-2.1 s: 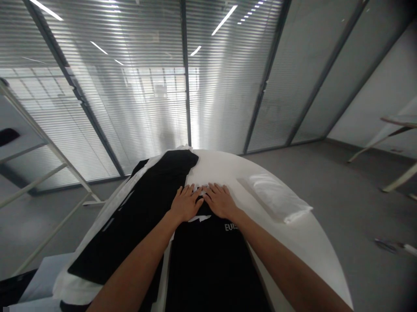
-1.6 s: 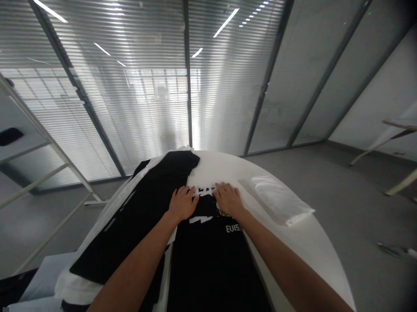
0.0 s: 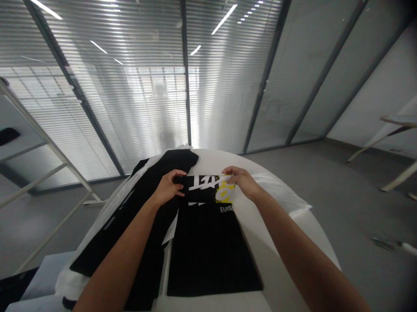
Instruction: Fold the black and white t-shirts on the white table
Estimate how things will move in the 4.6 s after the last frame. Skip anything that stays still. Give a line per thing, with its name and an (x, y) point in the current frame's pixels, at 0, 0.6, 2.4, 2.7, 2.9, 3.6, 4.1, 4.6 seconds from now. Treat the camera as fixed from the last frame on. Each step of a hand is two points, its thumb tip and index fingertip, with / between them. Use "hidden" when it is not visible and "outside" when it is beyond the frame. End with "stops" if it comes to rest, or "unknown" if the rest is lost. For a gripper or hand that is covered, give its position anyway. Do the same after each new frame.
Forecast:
black t-shirt with yellow and white print: (210, 230) (208, 217) (212, 217) (211, 219) (211, 221) (212, 220) (212, 219) (209, 201)
left hand: (183, 187)/(186, 175) (181, 186)/(187, 176) (186, 193)/(191, 190) (192, 191)/(193, 188) (202, 197)/(200, 185) (194, 192)/(194, 189) (189, 197)/(192, 185) (191, 195)/(199, 188)

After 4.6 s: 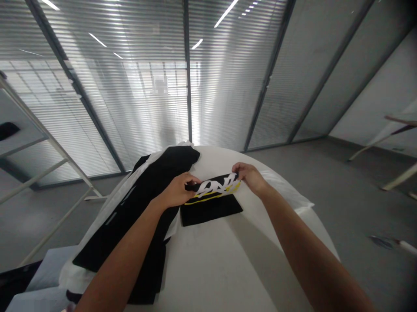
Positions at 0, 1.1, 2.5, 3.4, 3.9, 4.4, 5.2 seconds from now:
black t-shirt with yellow and white print: (211, 198) (212, 213) (222, 231) (227, 238) (258, 207) (279, 186) (282, 189)
left hand: (193, 192)/(201, 185) (205, 196)/(200, 196) (212, 221)/(205, 199) (185, 204)/(183, 194) (178, 206)/(174, 194) (179, 206)/(174, 194) (140, 196)/(133, 195)
right hand: (238, 177)/(232, 172) (213, 189)/(215, 187) (227, 217)/(228, 215) (224, 213)/(224, 215) unknown

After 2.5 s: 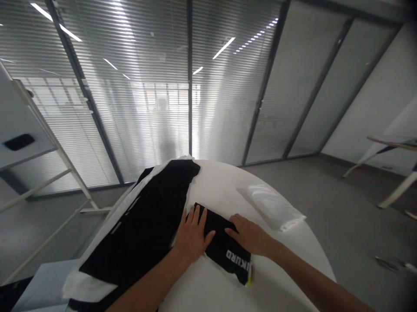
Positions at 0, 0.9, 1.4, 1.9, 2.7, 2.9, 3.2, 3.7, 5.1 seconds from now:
black t-shirt with yellow and white print: (223, 242) (227, 247) (255, 218) (274, 200) (276, 202) stops
black Nike t-shirt: (149, 224) (149, 224) (149, 224) (149, 224) (152, 226) (150, 227) (149, 226) (154, 228) (190, 228)
left hand: (214, 231)/(207, 210) (188, 214)/(186, 205) (181, 217)/(177, 206) (181, 217)/(177, 205) (146, 206)/(138, 205) (141, 209)/(135, 208) (141, 214)/(136, 213) (163, 217)/(168, 208) (174, 250)/(175, 246)

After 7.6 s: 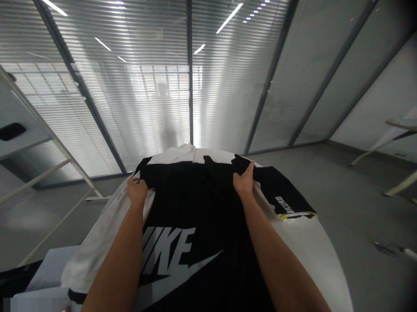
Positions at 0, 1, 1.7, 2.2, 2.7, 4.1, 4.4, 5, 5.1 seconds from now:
left hand: (143, 180)/(137, 177) (141, 181)/(139, 178) (174, 185)/(173, 180) (139, 185)/(133, 184) (140, 186)/(130, 183) (174, 182)/(174, 177) (183, 189)/(183, 179) (161, 185)/(162, 181) (162, 186)/(162, 180)
right hand: (236, 174)/(251, 162) (198, 188)/(200, 180) (201, 187)/(203, 181) (192, 193)/(190, 185) unknown

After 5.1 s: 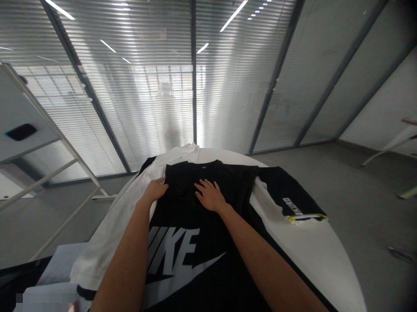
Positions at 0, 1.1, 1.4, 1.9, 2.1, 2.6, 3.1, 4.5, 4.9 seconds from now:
left hand: (166, 185)/(167, 179) (160, 188)/(166, 177) (177, 189)/(184, 177) (177, 192)/(185, 181) (178, 191)/(185, 181) unknown

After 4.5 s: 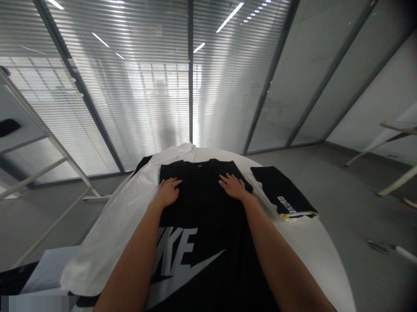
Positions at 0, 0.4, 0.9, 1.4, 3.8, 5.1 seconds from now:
left hand: (176, 189)/(181, 180) (180, 188)/(185, 178) (185, 189)/(189, 182) (185, 189)/(189, 182) (185, 184)/(189, 178) (190, 180)/(186, 172)
right hand: (220, 181)/(220, 176) (224, 178)/(225, 172) (238, 177)/(237, 175) (240, 176)/(239, 175) unknown

